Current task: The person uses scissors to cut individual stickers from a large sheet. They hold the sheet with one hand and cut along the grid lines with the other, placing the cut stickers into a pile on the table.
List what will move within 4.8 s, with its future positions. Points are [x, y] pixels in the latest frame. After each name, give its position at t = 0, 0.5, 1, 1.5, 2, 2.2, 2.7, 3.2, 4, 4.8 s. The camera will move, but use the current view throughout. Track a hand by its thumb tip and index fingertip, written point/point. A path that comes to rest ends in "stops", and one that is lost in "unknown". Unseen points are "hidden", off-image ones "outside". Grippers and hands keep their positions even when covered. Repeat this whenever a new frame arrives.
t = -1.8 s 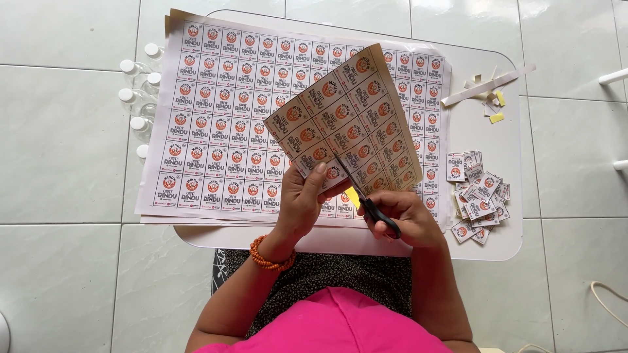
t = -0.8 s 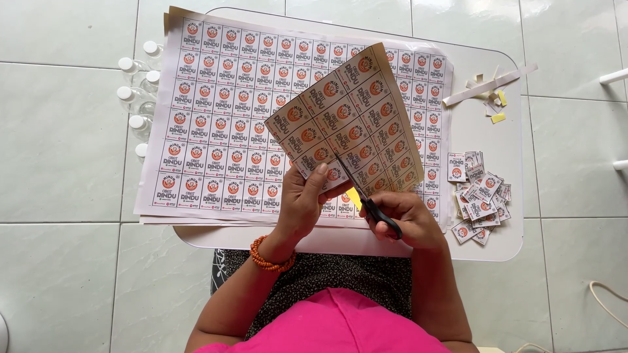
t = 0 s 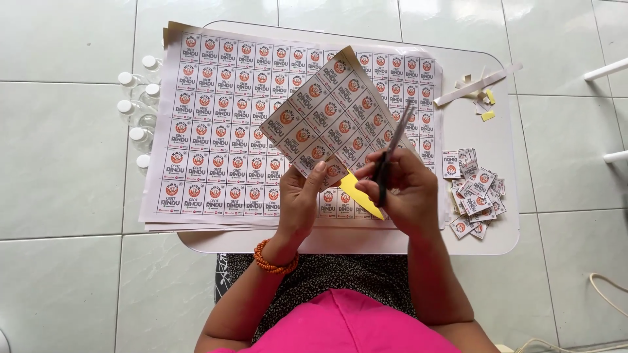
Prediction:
black-handled scissors: [388, 157] [381, 158] [501, 159] [546, 185] [519, 182] [416, 184] [381, 198] [318, 227] [458, 120] [378, 168]
long partly cut sticker sheet: [339, 123] [333, 116] [297, 150] [329, 132] [324, 137] [321, 144] [330, 140] [331, 131] [310, 71] [336, 139]
single cut sticker: [334, 172] [339, 186] [458, 180] [471, 199] stops
left hand: [322, 161]/[330, 151] [317, 166]/[331, 171] [242, 182]/[268, 193] [272, 150]/[297, 164] [274, 159]/[295, 173] [272, 165]/[288, 182] [297, 170]/[276, 144] [292, 162]/[296, 153] [284, 165]/[272, 109] [248, 176]/[261, 165]
right hand: [359, 185]/[370, 158] [354, 180]/[365, 158] [472, 175]/[488, 165] [512, 194]/[549, 191] [491, 200]/[510, 205] [413, 208]/[426, 203] [371, 226]/[387, 213] [332, 244]/[327, 233] [444, 98]/[465, 95] [355, 176]/[363, 151]

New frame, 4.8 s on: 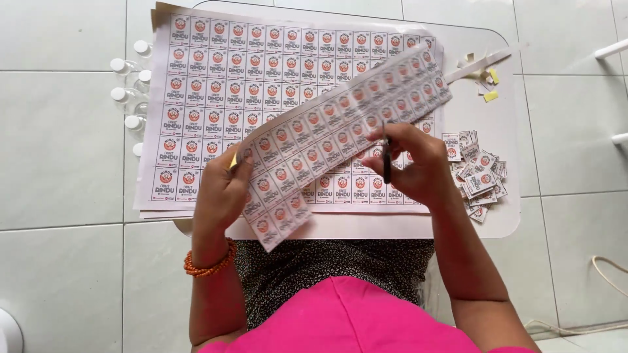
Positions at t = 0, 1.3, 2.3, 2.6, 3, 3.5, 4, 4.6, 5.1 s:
black-handled scissors: [386, 152] [319, 195] [424, 185] [425, 141] [467, 15] [512, 41] [395, 192] [348, 218] [345, 202]
long partly cut sticker sheet: [341, 123] [356, 94] [363, 105] [364, 112] [358, 120] [360, 118] [368, 105] [366, 95] [373, 98]
left hand: [252, 162]/[265, 151] [282, 137]/[288, 142] [283, 155]/[275, 129] [278, 167]/[276, 142] [266, 169]/[266, 146] [263, 158]/[264, 136] [292, 162]/[267, 123] [308, 155]/[290, 135] [332, 168]/[320, 155]
right hand: [362, 160]/[370, 135] [312, 208]/[330, 201] [427, 228]/[400, 189] [409, 175]/[413, 142] [450, 33]/[462, 13] [497, 44]/[510, 32] [391, 223]/[378, 191] [349, 250]/[340, 227] [344, 233]/[336, 213]

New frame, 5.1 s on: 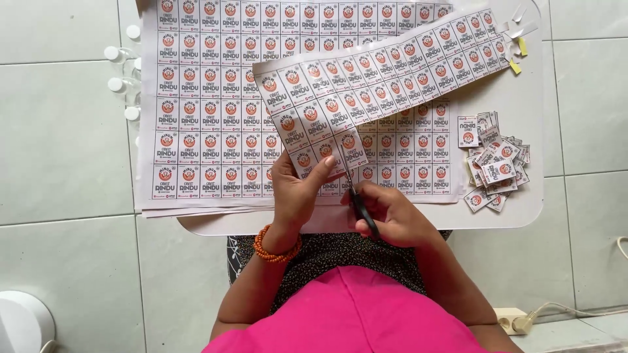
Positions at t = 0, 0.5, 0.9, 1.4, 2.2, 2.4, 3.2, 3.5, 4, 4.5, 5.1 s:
right hand: [353, 226]/[344, 204] [355, 227]/[346, 208] stops

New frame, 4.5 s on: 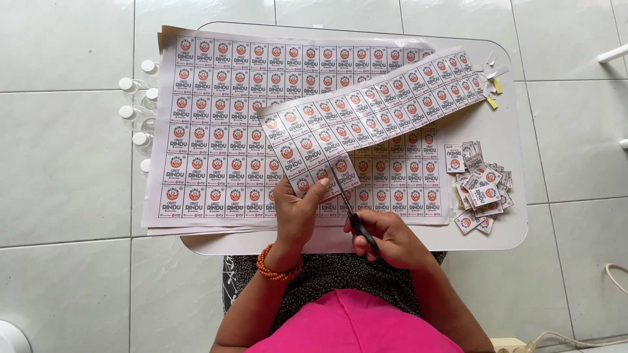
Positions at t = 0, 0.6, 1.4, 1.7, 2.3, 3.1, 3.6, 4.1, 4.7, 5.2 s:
long partly cut sticker sheet: [373, 111] [376, 115] [377, 114] [377, 113] [377, 116] [379, 115] [385, 121] stops
left hand: [330, 177]/[325, 170] [332, 183]/[327, 177] [334, 183]/[328, 176] [335, 185]/[328, 178] [335, 185]/[329, 178] [335, 187]/[327, 179] [339, 188]/[332, 180] [338, 187]/[330, 180] [323, 181]/[321, 176] [326, 176]/[327, 166]
right hand: [352, 240]/[347, 235] [352, 237]/[345, 233] [353, 237]/[347, 234] [353, 234]/[346, 231] stops

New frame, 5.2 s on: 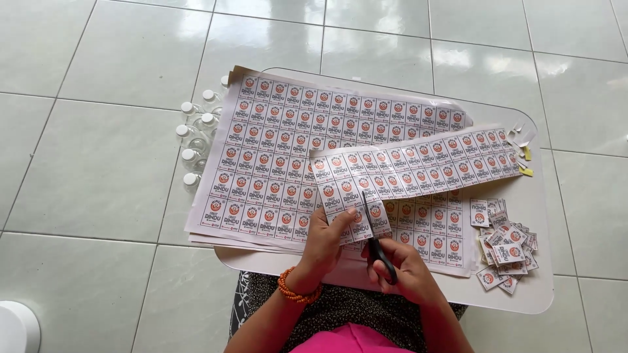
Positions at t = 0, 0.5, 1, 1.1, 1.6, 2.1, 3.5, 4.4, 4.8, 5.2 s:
right hand: [373, 263]/[364, 260] [376, 260]/[364, 254] [374, 258]/[364, 257] [374, 258]/[364, 257] [373, 258]/[365, 259] [375, 252]/[367, 255] [373, 258]/[367, 256] [375, 257]/[368, 247] [373, 258]/[371, 257] [371, 262]/[366, 253]

